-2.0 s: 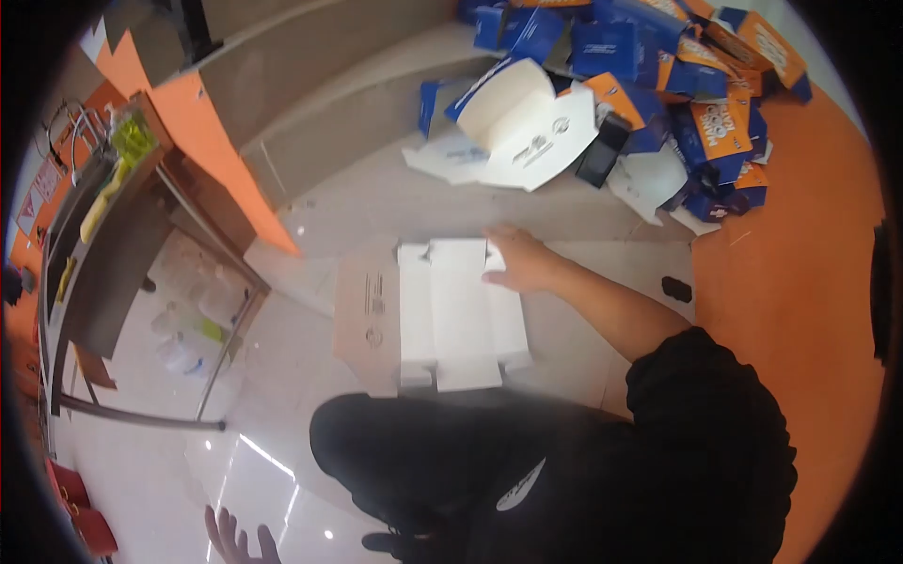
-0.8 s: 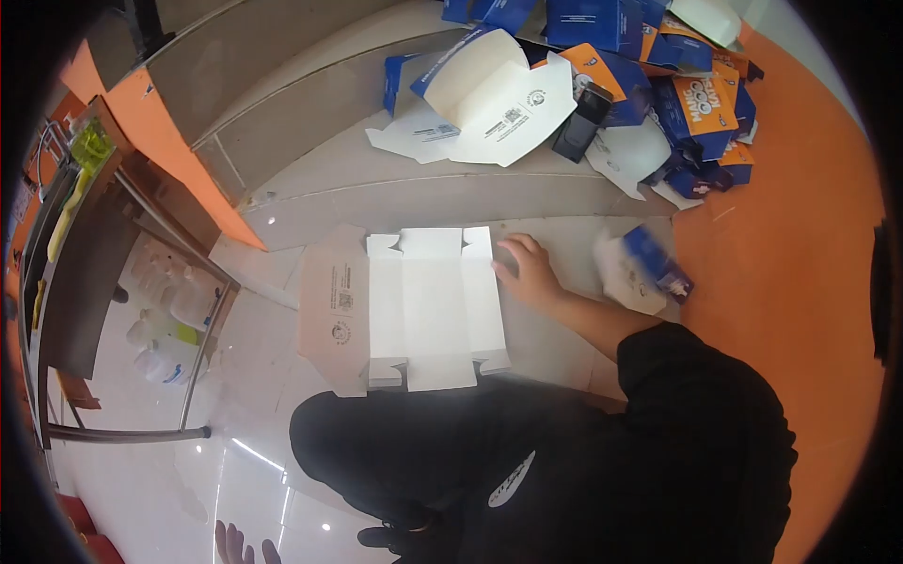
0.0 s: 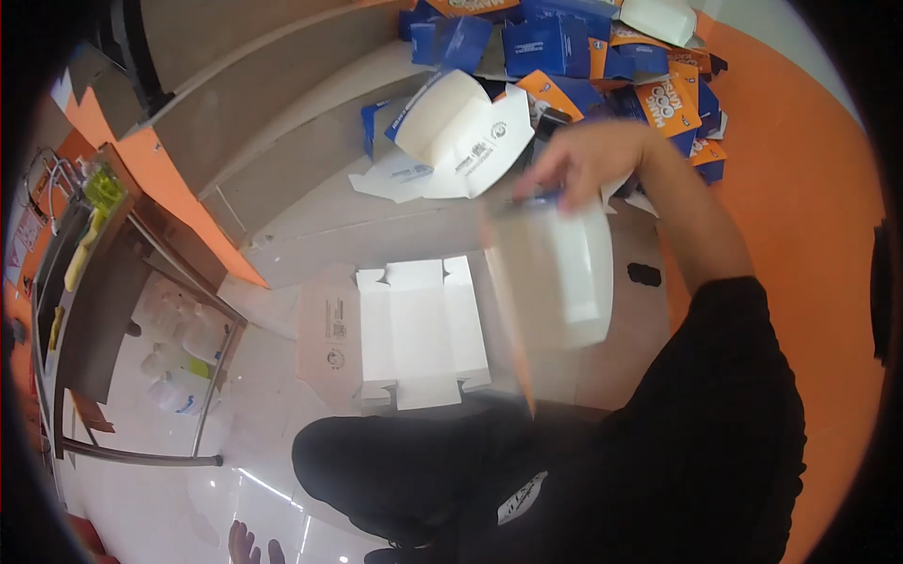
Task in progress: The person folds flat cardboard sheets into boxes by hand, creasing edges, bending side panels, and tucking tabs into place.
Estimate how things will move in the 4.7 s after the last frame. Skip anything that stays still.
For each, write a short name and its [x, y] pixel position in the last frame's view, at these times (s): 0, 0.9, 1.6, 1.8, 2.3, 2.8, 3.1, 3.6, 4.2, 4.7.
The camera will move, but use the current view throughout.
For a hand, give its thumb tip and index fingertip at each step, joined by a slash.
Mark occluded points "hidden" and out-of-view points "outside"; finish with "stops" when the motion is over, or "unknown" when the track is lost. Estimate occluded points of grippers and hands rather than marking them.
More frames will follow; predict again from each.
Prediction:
white and blue cardboard box blank: [399, 334] [392, 337] [396, 317] [402, 298] [199, 334] [169, 541] [187, 548] [178, 517] outside outside
left hand: [272, 544]/[240, 524] [272, 558]/[240, 533] [274, 545]/[247, 522] outside/[260, 546] outside outside outside outside outside outside
right hand: [564, 198]/[542, 180] [439, 277]/[435, 250] [436, 253]/[435, 241] [426, 206]/[421, 196] [214, 207]/[222, 177] [146, 488]/[146, 487] [169, 503]/[174, 509] [196, 511]/[199, 509] [173, 522]/[175, 528] [196, 540]/[182, 552]

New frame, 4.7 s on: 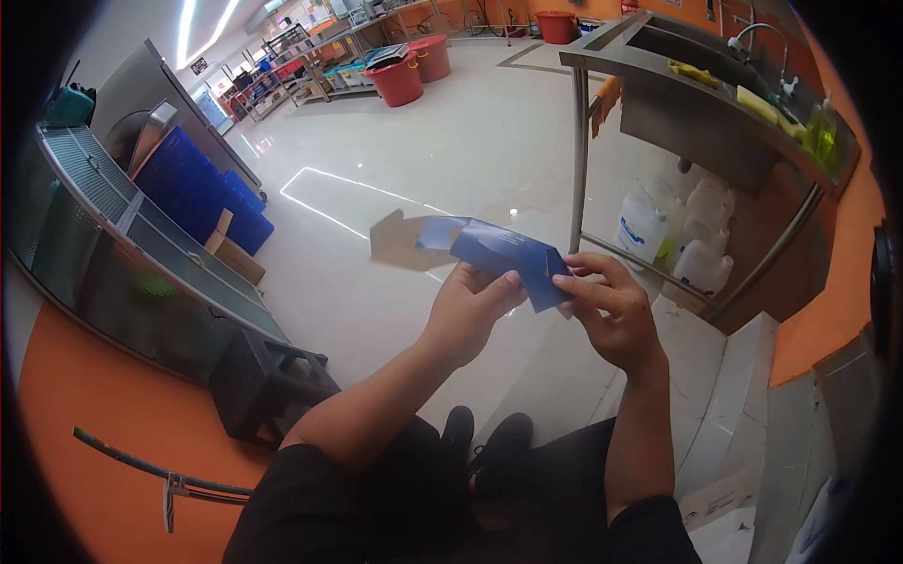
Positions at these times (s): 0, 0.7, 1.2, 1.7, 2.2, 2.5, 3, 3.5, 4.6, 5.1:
white and blue cardboard box blank: [483, 254] [444, 264] [445, 260] [448, 256] [467, 272] [466, 262] [530, 289] [554, 322] [520, 300] [559, 321]
left hand: [512, 270]/[512, 252] [524, 287]/[520, 260] [523, 286]/[515, 258] [522, 289]/[517, 262] [535, 296]/[533, 272] [536, 300]/[534, 266] [538, 397]/[563, 368] [543, 324]/[538, 325] [531, 323]/[538, 324] [537, 308]/[545, 306]
right hand: [568, 303]/[555, 280] [563, 302]/[544, 291] [542, 306]/[531, 285] [533, 305]/[526, 281] [529, 303]/[529, 268] [554, 311]/[554, 265] [641, 247]/[619, 251] [574, 290]/[577, 274] [564, 326]/[559, 325] [576, 298]/[573, 286]

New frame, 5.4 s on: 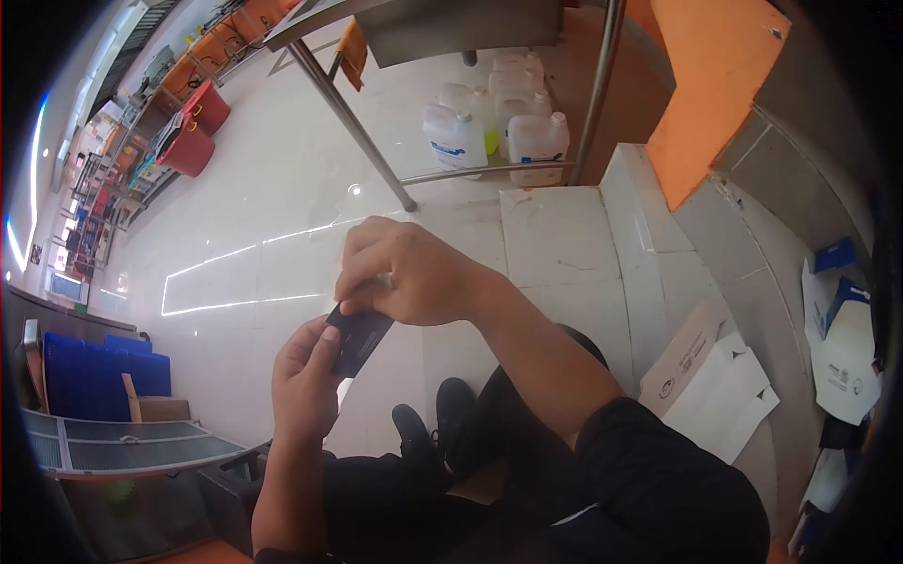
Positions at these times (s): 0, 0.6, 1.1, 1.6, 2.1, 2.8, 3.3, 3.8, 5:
white and blue cardboard box blank: [358, 336] [367, 306] [356, 297] [339, 275] [354, 289] [367, 197] [366, 213] [349, 267] [364, 243]
left hand: [328, 330]/[343, 318] [350, 338]/[335, 307] [305, 326]/[286, 304] [324, 331]/[300, 302] [363, 344]/[320, 296] [322, 331]/[266, 282] [324, 330]/[230, 296] [341, 341]/[308, 310] [339, 334]/[220, 301]
right hand: [354, 305]/[348, 299] [384, 284]/[379, 273] [375, 276]/[372, 267] [344, 315]/[339, 310] [340, 304]/[322, 283] [428, 162]/[405, 161] [419, 176]/[401, 165] [330, 293]/[341, 257] [427, 293]/[391, 230]

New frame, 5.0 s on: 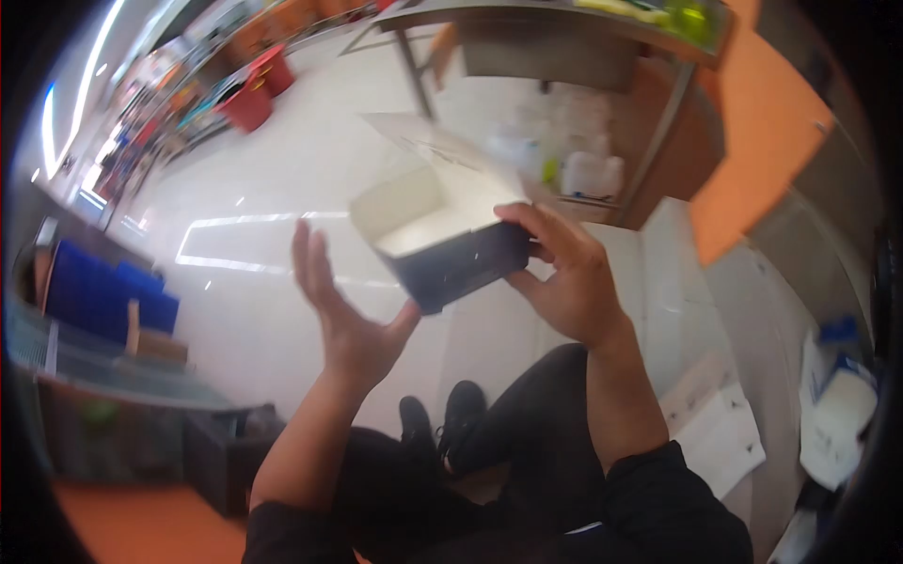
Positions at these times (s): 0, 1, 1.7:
white and blue cardboard box blank: [713, 427] [713, 427] [706, 487]
left hand: [411, 297]/[324, 230] [461, 342]/[443, 274] [465, 361]/[483, 312]

